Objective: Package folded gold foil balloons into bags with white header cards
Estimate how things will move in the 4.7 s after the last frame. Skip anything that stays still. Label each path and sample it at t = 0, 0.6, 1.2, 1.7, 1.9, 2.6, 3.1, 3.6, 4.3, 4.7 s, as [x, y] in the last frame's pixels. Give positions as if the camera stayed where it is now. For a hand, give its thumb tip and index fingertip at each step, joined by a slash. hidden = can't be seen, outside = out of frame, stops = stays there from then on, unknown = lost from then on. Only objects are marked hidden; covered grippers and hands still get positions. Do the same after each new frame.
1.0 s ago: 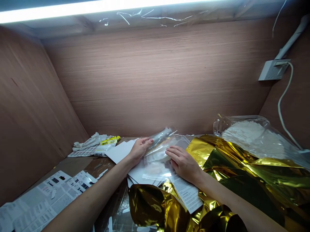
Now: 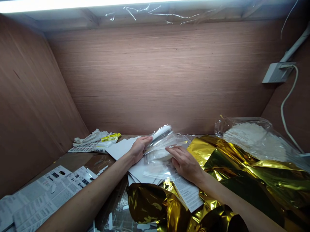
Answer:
stack of clear plastic bags: [160, 152] [160, 150] [161, 155] [169, 148] [165, 149] [165, 145] [164, 144] [165, 147] [160, 150] [163, 150]
left hand: [154, 137]/[155, 140] [152, 135]/[152, 139] [159, 141]/[161, 140] [171, 176]/[179, 161] [159, 142]/[162, 141] [150, 131]/[142, 131] [157, 136]/[161, 138] [156, 134]/[161, 138] [152, 137]/[155, 140] [153, 139]/[157, 142]
right hand: [174, 157]/[165, 149] [176, 156]/[175, 152] [171, 159]/[169, 149] [176, 148]/[178, 149] [178, 148]/[180, 151] [182, 144]/[183, 147] [178, 147]/[180, 147] [179, 146]/[178, 140] [185, 139]/[183, 137] [182, 144]/[181, 139]

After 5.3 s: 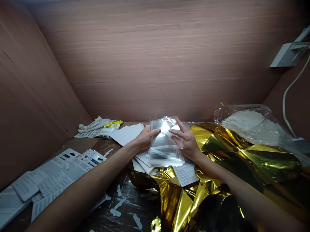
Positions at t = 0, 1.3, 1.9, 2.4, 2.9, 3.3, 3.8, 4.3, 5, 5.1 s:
left hand: [163, 130]/[164, 129] [159, 124]/[158, 129] [159, 125]/[158, 128] [160, 125]/[158, 128] [157, 123]/[157, 128] [159, 124]/[160, 129] [159, 126]/[157, 126] [157, 127]/[153, 125] [158, 128]/[155, 127] [158, 128]/[155, 127]
right hand: [172, 136]/[169, 130] [173, 132]/[175, 132] [173, 134]/[175, 132] [173, 135]/[175, 130] [184, 124]/[188, 124] [179, 128]/[182, 125] [183, 125]/[185, 130] [175, 133]/[174, 139] [170, 141]/[173, 142] [170, 143]/[173, 142]

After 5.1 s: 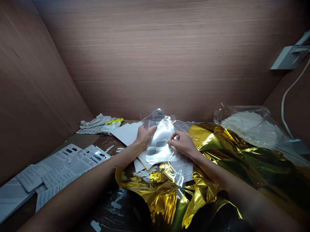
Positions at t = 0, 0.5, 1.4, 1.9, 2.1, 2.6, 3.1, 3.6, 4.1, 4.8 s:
stack of clear plastic bags: [159, 137] [159, 137] [189, 148] stops
single clear plastic bag: hidden hidden [196, 126] [225, 119] [235, 121] [242, 122] [235, 122] [242, 121] [242, 122] [245, 112]
white printed header card: [183, 167] [183, 167] [183, 167] [183, 167] [190, 161] [188, 160] [193, 163] [195, 162] [205, 165] [261, 229]
left hand: [159, 126]/[156, 125] [158, 126]/[156, 125] [153, 122]/[136, 113] [204, 168]/[187, 144] [190, 168]/[180, 169] [192, 164]/[172, 145] [196, 167]/[178, 145] [197, 171]/[197, 141] [209, 168]/[200, 156] [262, 227]/[246, 207]
right hand: [170, 141]/[172, 140] [168, 143]/[171, 142] [203, 97]/[207, 110] [263, 66]/[261, 86] [292, 50]/[287, 83] [263, 67]/[256, 93] [245, 78]/[244, 96] [256, 74]/[252, 93] [257, 73]/[254, 93] outside/[296, 75]

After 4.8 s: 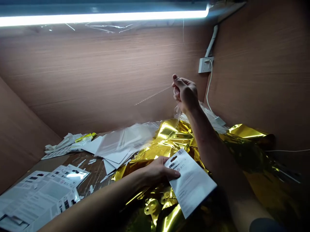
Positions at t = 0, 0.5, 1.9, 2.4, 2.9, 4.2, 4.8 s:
single clear plastic bag: [159, 111] [205, 97] hidden hidden hidden hidden hidden
white printed header card: [189, 181] [191, 180] outside [238, 226] [153, 160] [143, 209] [147, 190]
left hand: [181, 177]/[180, 171] [183, 178]/[180, 170] outside [236, 215]/[251, 177] [149, 157]/[162, 135] [126, 205]/[134, 190] [132, 188]/[139, 175]
right hand: [175, 69]/[176, 86] [228, 9]/[229, 48] unknown

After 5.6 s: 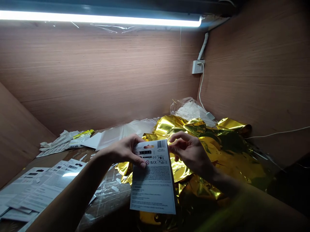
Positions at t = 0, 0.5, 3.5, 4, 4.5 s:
white printed header card: [153, 175] [142, 156] [177, 152] [191, 148] [210, 149]
left hand: [142, 170]/[147, 160] [131, 153]/[136, 141] unknown
right hand: [167, 148]/[171, 144] [177, 147]/[172, 145] [183, 155]/[181, 153] [197, 155]/[194, 151] [214, 158]/[214, 153]

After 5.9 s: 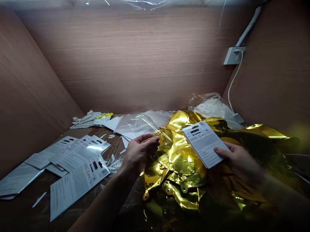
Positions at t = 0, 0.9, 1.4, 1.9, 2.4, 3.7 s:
single clear plastic bag: [148, 126] [147, 127] [145, 120] [147, 119] [146, 120] [150, 121]
white printed header card: [206, 144] [187, 179] [183, 180] [178, 182] [173, 184] [176, 173]
left hand: [160, 138]/[153, 136] [160, 140]/[153, 140] [166, 144]/[162, 137] [166, 142]/[167, 136] [163, 145]/[168, 136] [165, 147]/[173, 144]
right hand: [213, 149]/[210, 145] [196, 185]/[194, 181] unknown

